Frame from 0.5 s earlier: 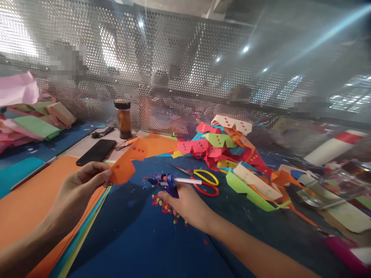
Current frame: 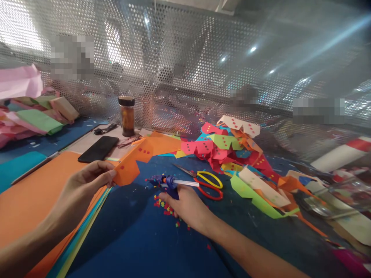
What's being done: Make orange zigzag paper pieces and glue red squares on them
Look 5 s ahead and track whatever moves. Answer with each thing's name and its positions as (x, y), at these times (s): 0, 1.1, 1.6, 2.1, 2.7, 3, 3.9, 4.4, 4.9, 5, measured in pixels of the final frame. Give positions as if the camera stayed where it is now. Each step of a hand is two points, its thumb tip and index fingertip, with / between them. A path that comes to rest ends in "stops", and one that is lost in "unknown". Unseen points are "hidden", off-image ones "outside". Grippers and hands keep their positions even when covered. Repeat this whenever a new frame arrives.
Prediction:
orange zigzag paper glasses: (131, 161) (152, 179) (171, 186) (171, 188) stops
blue hot glue gun: (165, 183) (204, 214) (205, 229) (199, 231) (198, 232) (197, 232) (195, 237) (195, 234) (197, 231) (198, 232)
left hand: (118, 170)/(114, 172) (138, 183)/(133, 192) (156, 191)/(152, 197) (158, 192)/(152, 199) (157, 194)/(152, 200) stops
right hand: (159, 193)/(159, 188) (196, 227)/(196, 231) (195, 236)/(198, 234) (189, 238)/(197, 237) (189, 239)/(201, 243) (189, 238)/(200, 241) (187, 242)/(201, 246) (188, 241)/(204, 247) (191, 237)/(198, 240) (191, 237)/(199, 240)

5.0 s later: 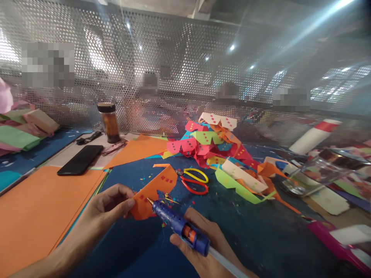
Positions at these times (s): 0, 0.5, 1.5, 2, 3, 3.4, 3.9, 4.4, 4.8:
orange zigzag paper glasses: (152, 191) (151, 189) (135, 181) (139, 187) (151, 201) (149, 200) (149, 198) (143, 191) (145, 195)
blue hot glue gun: (180, 227) (184, 224) (183, 218) (183, 221) (180, 239) (180, 239) (180, 238) (182, 235) (179, 238)
left hand: (136, 197)/(134, 205) (135, 195)/(132, 203) (118, 189)/(115, 195) unknown
right hand: (172, 233)/(181, 234) (176, 231)/(182, 230) (176, 230)/(178, 228) (177, 235)/(176, 226) (172, 249)/(187, 249) (172, 252)/(189, 250) (172, 250)/(188, 250) (173, 247)/(186, 245) (170, 250)/(187, 247)

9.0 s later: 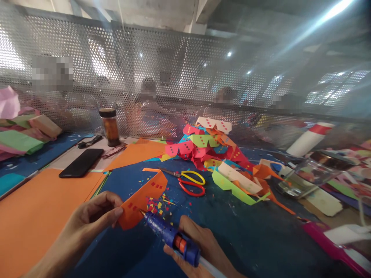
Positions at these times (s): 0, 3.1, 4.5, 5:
orange zigzag paper glasses: (142, 198) (128, 185) hidden hidden
blue hot glue gun: (172, 238) (192, 224) (227, 265) (226, 261)
left hand: (125, 206)/(121, 216) (111, 194)/(107, 195) unknown
right hand: (167, 246)/(183, 247) (186, 236)/(194, 247) outside/(224, 258) outside/(226, 271)

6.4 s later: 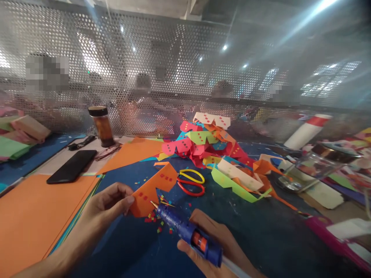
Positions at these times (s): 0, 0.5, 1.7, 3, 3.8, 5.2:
blue hot glue gun: (188, 234) (186, 235) (185, 238) (184, 238) (185, 242) (187, 239)

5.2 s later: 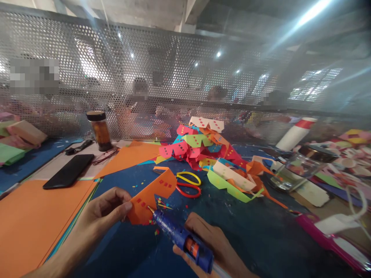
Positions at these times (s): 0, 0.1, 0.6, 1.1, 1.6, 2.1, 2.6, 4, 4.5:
orange zigzag paper glasses: (151, 195) (151, 196) (150, 196) (149, 195) (148, 194) (149, 199) (153, 213) (156, 225) (159, 234)
blue hot glue gun: (183, 239) (184, 240) (185, 240) (190, 238) (218, 234) (228, 229) (223, 233) hidden hidden
small red paper square: (145, 205) (145, 206) (146, 206) (146, 206) (145, 205) (145, 210) (147, 224) (145, 229) (146, 238)
left hand: (133, 199)/(129, 210) (133, 200)/(129, 210) (133, 200)/(130, 209) (131, 200)/(127, 210) (130, 199)/(127, 208) (132, 205)/(127, 211) (134, 211)/(130, 218) (134, 211)/(132, 221) (131, 219)/(131, 228)
right hand: (180, 244)/(185, 245) (180, 243)/(184, 244) (179, 244)/(189, 245) (183, 241)/(190, 244) (215, 235)/(210, 231) (245, 248)/(232, 227) (233, 240)/(225, 214) (188, 213)/(184, 216) (190, 194)/(182, 188)

